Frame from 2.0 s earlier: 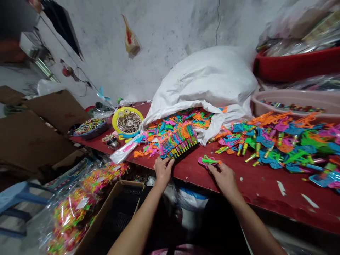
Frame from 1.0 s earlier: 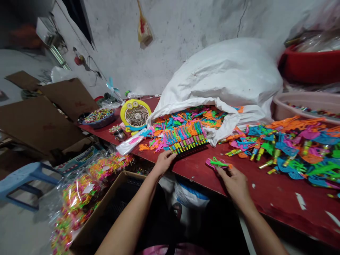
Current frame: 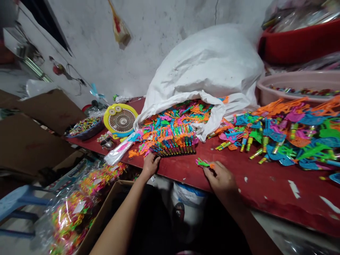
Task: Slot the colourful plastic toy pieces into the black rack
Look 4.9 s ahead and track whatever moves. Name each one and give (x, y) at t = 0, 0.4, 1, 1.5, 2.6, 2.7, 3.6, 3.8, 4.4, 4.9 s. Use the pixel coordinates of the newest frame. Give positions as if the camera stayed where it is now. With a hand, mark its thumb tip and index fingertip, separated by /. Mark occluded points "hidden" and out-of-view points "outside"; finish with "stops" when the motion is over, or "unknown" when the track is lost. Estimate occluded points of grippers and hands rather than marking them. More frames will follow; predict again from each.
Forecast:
green and pink plastic toy pieces: (205, 164) (203, 167) (205, 165) (218, 149) (214, 146) stops
left hand: (159, 157)/(160, 155) (159, 156)/(160, 154) (159, 155)/(161, 153) (156, 164)/(158, 161) (167, 153)/(170, 139) (167, 151)/(171, 140) (167, 151)/(168, 146) (166, 150)/(167, 146) (168, 150)/(172, 140) (167, 150)/(168, 144)
right hand: (205, 167)/(208, 174) (207, 168)/(203, 171) (207, 167)/(204, 169) (218, 149)/(226, 142) (176, 146)/(171, 144) (176, 146)/(174, 147) (176, 146)/(176, 146) (177, 144)/(175, 143) (173, 146)/(174, 146) (177, 146)/(176, 148)

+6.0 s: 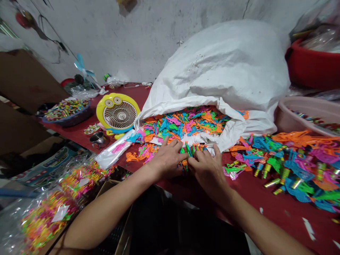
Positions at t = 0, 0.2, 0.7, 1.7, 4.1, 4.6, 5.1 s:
black rack filled with colourful toy pieces: (188, 155) (188, 156) (190, 155) (187, 157) (183, 161) (196, 159) (208, 157)
left hand: (186, 167)/(188, 158) (188, 169)/(188, 160) (184, 169)/(186, 160) (186, 169)/(190, 154) (143, 154)/(157, 147) unknown
right hand: (191, 162)/(190, 161) (192, 162)/(191, 164) (195, 161)/(195, 164) (193, 157)/(189, 155) (215, 149)/(202, 146) unknown

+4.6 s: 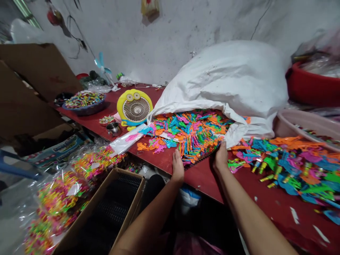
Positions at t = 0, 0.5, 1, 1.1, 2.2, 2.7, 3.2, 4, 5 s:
black rack filled with colourful toy pieces: (202, 151) (213, 150) (211, 153) (212, 153) (219, 156) (220, 159) (221, 159) (214, 161) (214, 159)

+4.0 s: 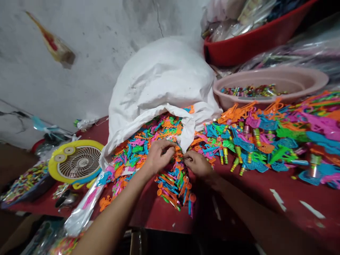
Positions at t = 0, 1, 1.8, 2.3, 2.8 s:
black rack filled with colourful toy pieces: (176, 178) (183, 175) (173, 177) (163, 190) (150, 221)
left hand: (175, 148)/(178, 149) (177, 148)/(175, 154) (163, 153)/(162, 141) (151, 155)/(147, 145) (173, 209)/(172, 200)
right hand: (186, 161)/(183, 161) (188, 151)/(184, 149) unknown

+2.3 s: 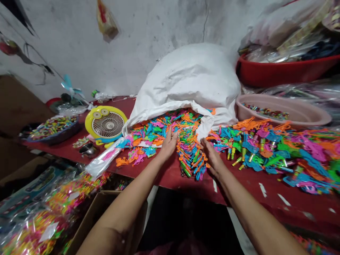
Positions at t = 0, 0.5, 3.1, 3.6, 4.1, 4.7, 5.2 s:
black rack filled with colourful toy pieces: (191, 153) (182, 166) (182, 166) (184, 167) (182, 166) (180, 159) (183, 158)
left hand: (177, 133)/(172, 126) (182, 177)/(181, 171) (170, 178)/(173, 173) (180, 179)/(177, 173) (180, 179)/(176, 176) (183, 180)/(180, 172) (186, 182)/(182, 173)
right hand: (206, 141)/(199, 137) (218, 191)/(219, 182) unknown

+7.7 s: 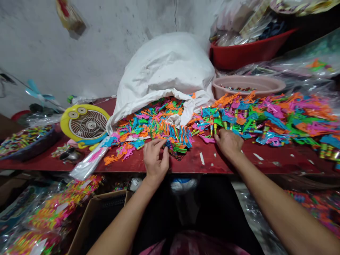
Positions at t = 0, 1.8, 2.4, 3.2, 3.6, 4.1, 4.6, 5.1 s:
black rack filled with colourful toy pieces: (171, 138) (166, 138) (164, 136) (156, 145) (154, 144) (152, 147) (160, 141) (159, 141)
blue toy piece with gold tube: hidden hidden (210, 144) (196, 143) stops
left hand: (166, 148)/(167, 140) (172, 133)/(164, 131) (170, 130)/(162, 130) (154, 157)/(154, 143) (166, 163)/(143, 153) (152, 162)/(152, 156) (146, 156)/(147, 152) (150, 168)/(149, 165)

